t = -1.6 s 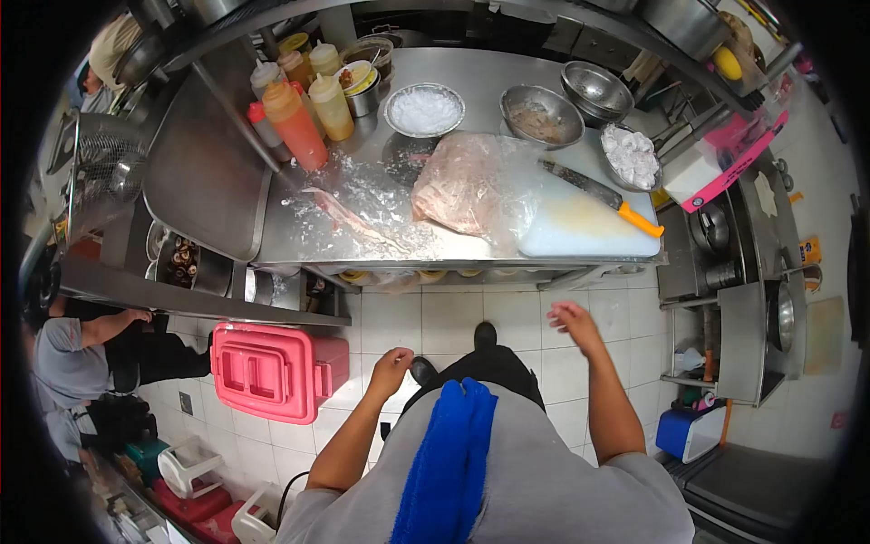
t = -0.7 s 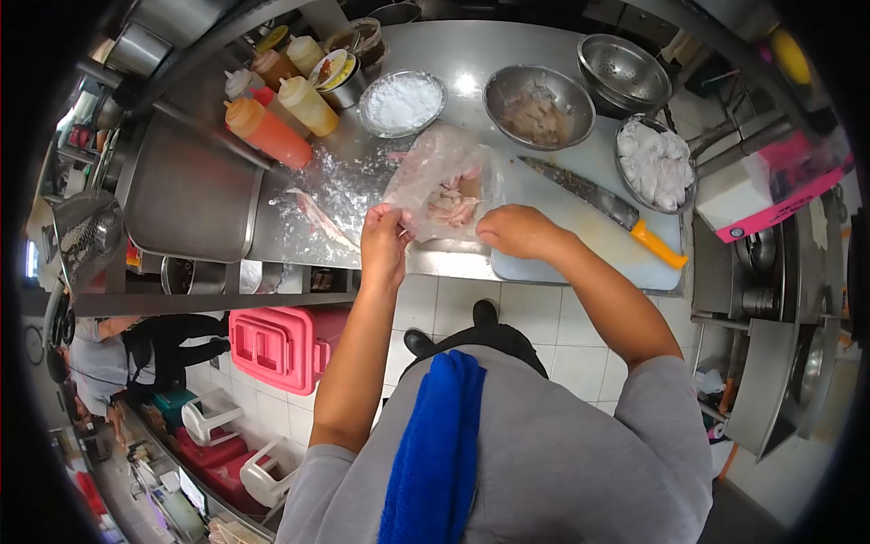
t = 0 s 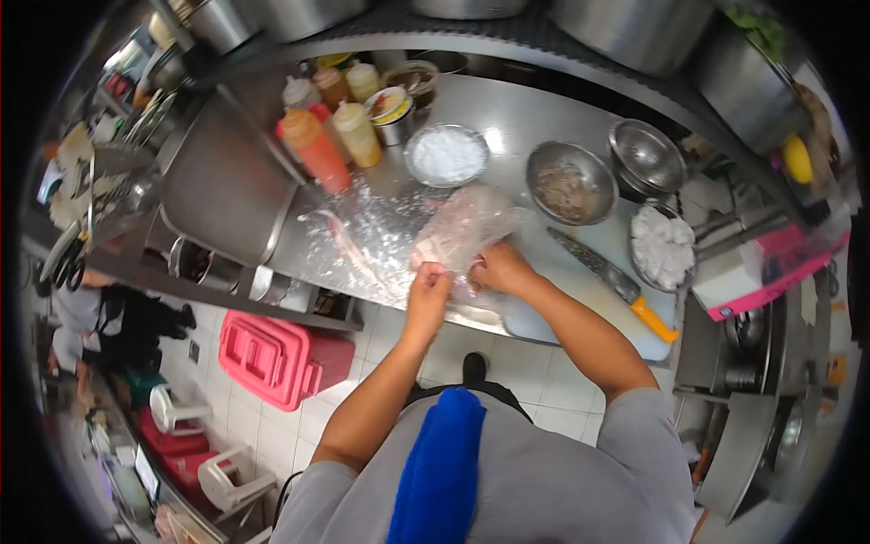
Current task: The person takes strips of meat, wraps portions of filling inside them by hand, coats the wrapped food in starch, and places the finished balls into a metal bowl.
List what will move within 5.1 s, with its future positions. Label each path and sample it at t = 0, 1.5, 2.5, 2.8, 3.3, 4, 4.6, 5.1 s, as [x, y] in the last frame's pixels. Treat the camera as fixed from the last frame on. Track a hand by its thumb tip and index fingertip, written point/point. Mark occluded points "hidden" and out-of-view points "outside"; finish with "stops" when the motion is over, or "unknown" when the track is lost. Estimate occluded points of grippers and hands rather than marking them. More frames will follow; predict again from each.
strip of meat: [353, 252] [353, 252] [353, 252] [353, 252] [350, 253] [335, 243] [359, 248] [379, 254]
strip of meat: hidden [331, 311] [367, 259] [378, 254] [365, 241] [365, 241] hidden hidden
left hand: [449, 275]/[447, 274] [339, 298]/[339, 310] [347, 226]/[356, 227] [365, 216]/[373, 216] [332, 218]/[337, 209] [326, 225]/[327, 219] [344, 209]/[348, 204] [366, 216]/[370, 211]
right hand: [482, 275]/[483, 267] [361, 307]/[357, 295] [390, 289]/[387, 282] [396, 278]/[401, 270] [383, 296]/[385, 288] [346, 245]/[348, 233] [380, 275]/[381, 277] [393, 283]/[394, 284]

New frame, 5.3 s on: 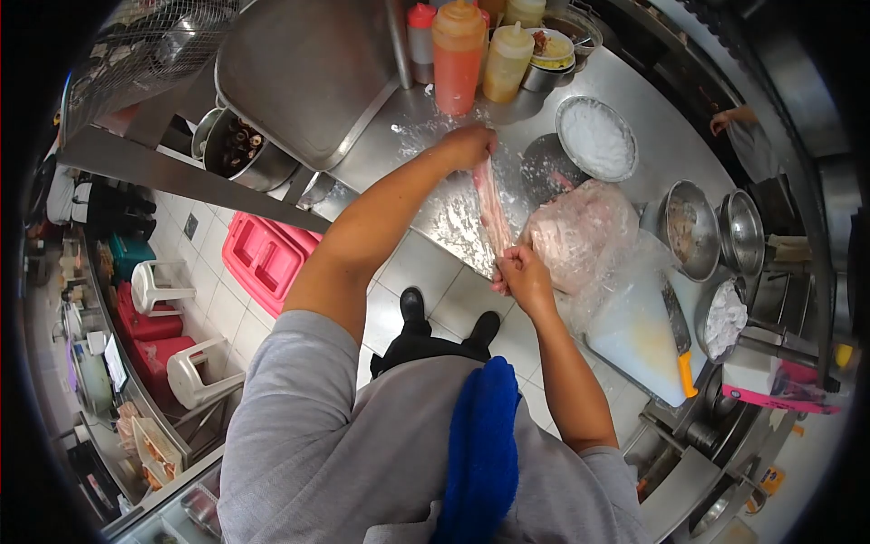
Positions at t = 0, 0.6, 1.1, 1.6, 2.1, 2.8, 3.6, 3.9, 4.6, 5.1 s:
piece of shrimp filling: hidden hidden hidden hidden hidden [628, 150] [589, 142] [592, 154] [518, 180] [494, 224]
left hand: [483, 156]/[485, 152] [474, 141]/[482, 137] [397, 191]/[396, 185] [394, 270]/[393, 267] [417, 267]/[416, 262] [388, 288]/[389, 285] [364, 322]/[363, 322] [365, 323]/[365, 322] [430, 254]/[428, 241] [490, 238]/[490, 221]
right hand: [500, 259]/[501, 257] [514, 304]/[522, 298] [670, 310]/[670, 295] [704, 231]/[701, 226] [686, 242]/[685, 239] [632, 158]/[632, 152] [592, 148]/[591, 133] [594, 161]/[593, 143] [528, 192]/[520, 175] [505, 226]/[497, 214]

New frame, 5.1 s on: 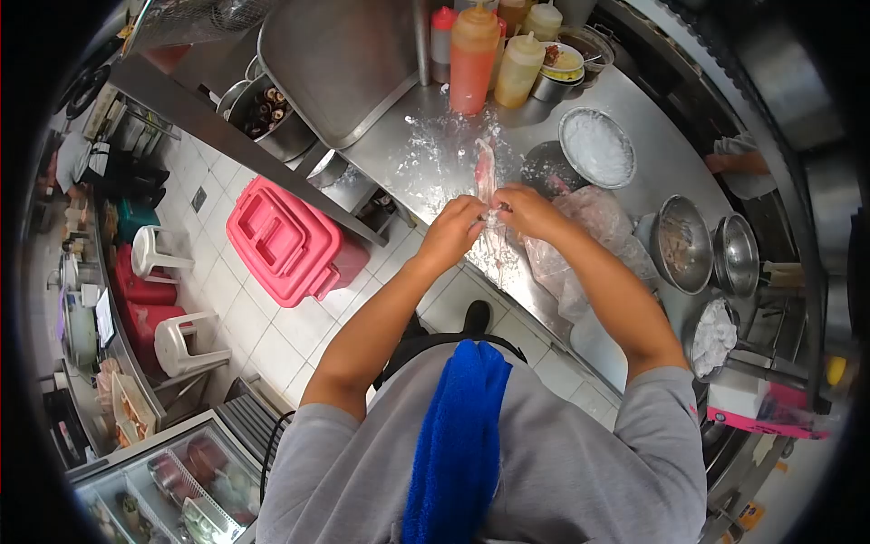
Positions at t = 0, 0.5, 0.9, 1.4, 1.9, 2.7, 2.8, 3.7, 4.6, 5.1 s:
right hand: [500, 218]/[494, 206] [510, 265]/[506, 255] [501, 257]/[501, 254] [494, 178]/[496, 172] [507, 227]/[505, 220] [504, 253]/[504, 248] [502, 249]/[504, 244] [489, 177]/[491, 178] [502, 217]/[500, 200] [597, 152]/[597, 145]

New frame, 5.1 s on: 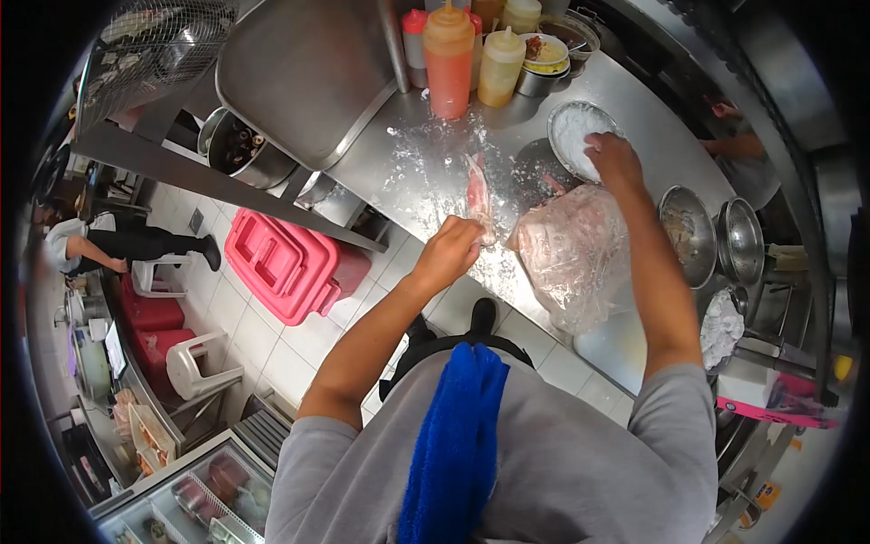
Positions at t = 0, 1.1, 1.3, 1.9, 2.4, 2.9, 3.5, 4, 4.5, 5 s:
left hand: [475, 246]/[482, 231] [474, 244]/[480, 230] [474, 244]/[479, 231] [476, 242]/[480, 230] [478, 230]/[479, 219] [471, 234]/[483, 209] [475, 214]/[481, 193] [470, 226]/[473, 200] [469, 221]/[473, 198] [475, 212]/[482, 187]
right hand: [590, 149]/[589, 141] [475, 156]/[474, 149] [482, 166]/[476, 161] [490, 181]/[487, 171] [493, 241]/[483, 220] [490, 219]/[488, 204] [491, 221]/[487, 200] [495, 219]/[490, 199] [492, 212]/[488, 198] [493, 203]/[488, 180]

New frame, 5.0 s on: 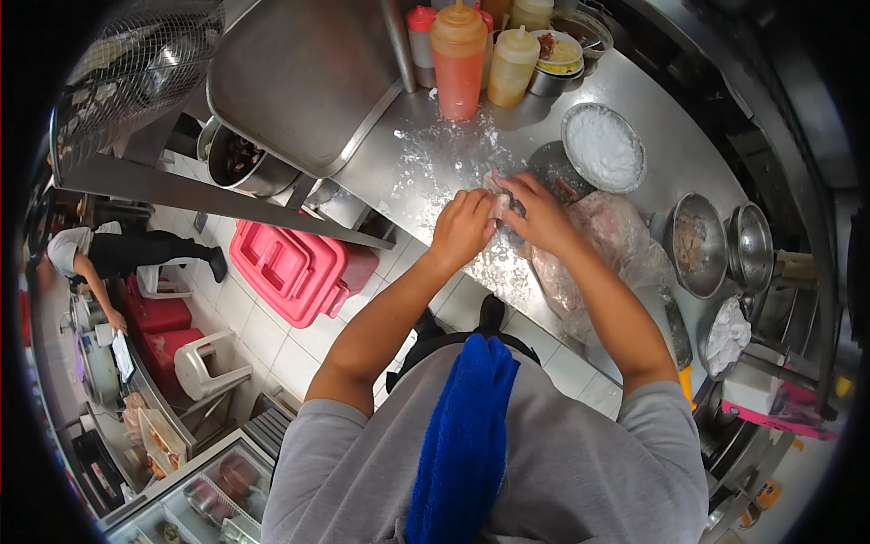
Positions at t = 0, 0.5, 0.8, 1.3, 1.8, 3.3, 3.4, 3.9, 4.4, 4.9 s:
strip of meat: [499, 203] [487, 196] [495, 187] [485, 177] [482, 158] [427, 230] [432, 232] [441, 229] [452, 223] [475, 221]
left hand: [488, 221]/[495, 195] [487, 210]/[484, 180] [483, 210]/[496, 182] [486, 186]/[491, 164] [452, 169]/[450, 160] [379, 210]/[439, 205] [382, 209]/[440, 205] [387, 207]/[443, 199] [401, 203]/[454, 198] [440, 204]/[474, 204]
right hand: [506, 212]/[501, 189] [502, 205]/[496, 186] [499, 190]/[495, 174] [500, 195]/[491, 167] [487, 166]/[483, 147] [434, 270]/[429, 244] [438, 265]/[433, 239] [450, 259]/[443, 232] [465, 248]/[462, 225] [473, 232]/[477, 207]

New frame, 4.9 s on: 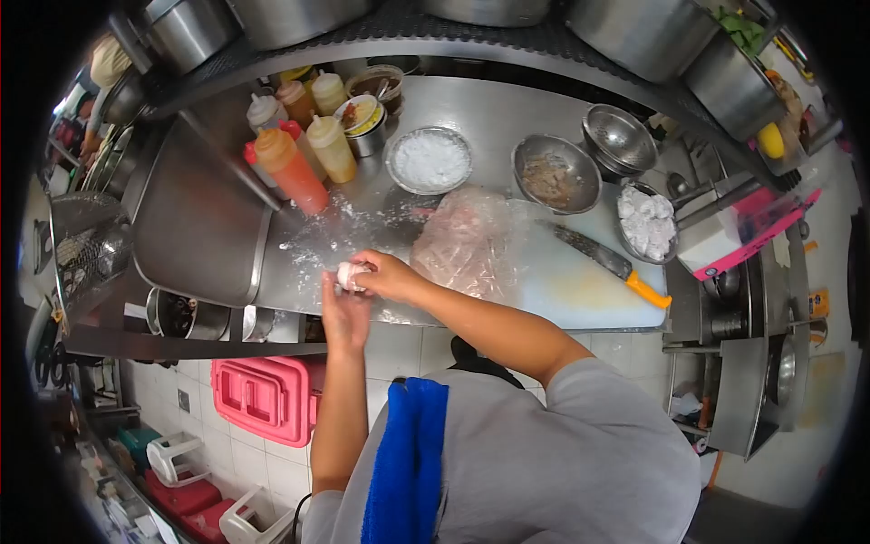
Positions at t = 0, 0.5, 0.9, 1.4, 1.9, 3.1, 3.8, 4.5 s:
strip of meat: [352, 276] [370, 295] [372, 288] [393, 179] [426, 163] hidden [415, 162] [419, 174]
empty metal bowl: hidden hidden hidden hidden hidden outside outside [278, 304]
left hand: [319, 278]/[346, 265] [330, 271]/[378, 266] [349, 272]/[380, 265] [404, 194]/[400, 171] [420, 178]/[418, 143] outside unknown
right hand: [353, 284]/[351, 266] [383, 314]/[357, 276] [383, 300]/[366, 274] [444, 175]/[445, 151] [444, 163]/[436, 146] [430, 162]/[426, 154] [416, 175]/[410, 154] [421, 185]/[412, 168]

